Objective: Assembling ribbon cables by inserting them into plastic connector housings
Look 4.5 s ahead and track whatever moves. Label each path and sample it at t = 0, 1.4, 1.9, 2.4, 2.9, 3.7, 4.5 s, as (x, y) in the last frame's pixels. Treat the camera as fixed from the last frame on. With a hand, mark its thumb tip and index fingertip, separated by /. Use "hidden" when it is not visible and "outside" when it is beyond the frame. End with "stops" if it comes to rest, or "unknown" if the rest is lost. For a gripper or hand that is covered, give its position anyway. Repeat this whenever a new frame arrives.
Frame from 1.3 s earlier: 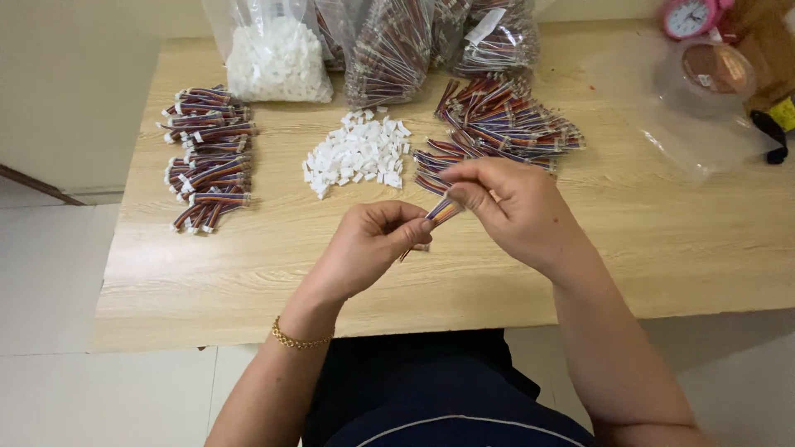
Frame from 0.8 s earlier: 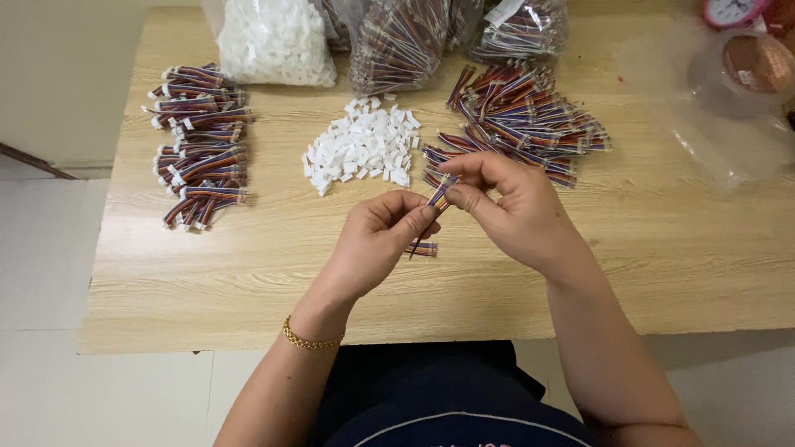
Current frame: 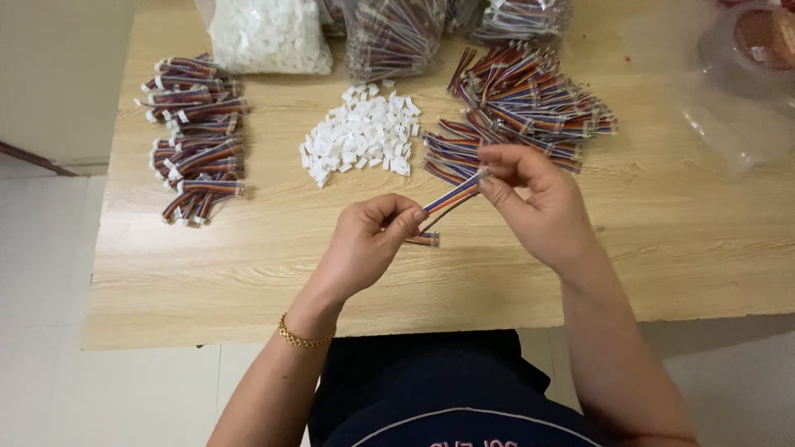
multicolored ribbon cable: (450, 199) (419, 237) (428, 229) (431, 223) (434, 223) (429, 231) (430, 230)
white plastic connector housing: hidden hidden (323, 175) (327, 173) (397, 213) (411, 226) (410, 226)
left hand: (427, 214)/(430, 221) (412, 244)/(412, 239) (332, 184)/(319, 172) (333, 181)/(325, 169) (393, 211)/(400, 202) (403, 220)/(415, 209) (402, 223)/(411, 210)
right hand: (480, 182)/(482, 152) (426, 239)/(425, 243) (431, 229)/(428, 234) (433, 223)/(432, 227) (439, 224)/(437, 228) (431, 231)/(433, 237) (429, 229)/(435, 236)

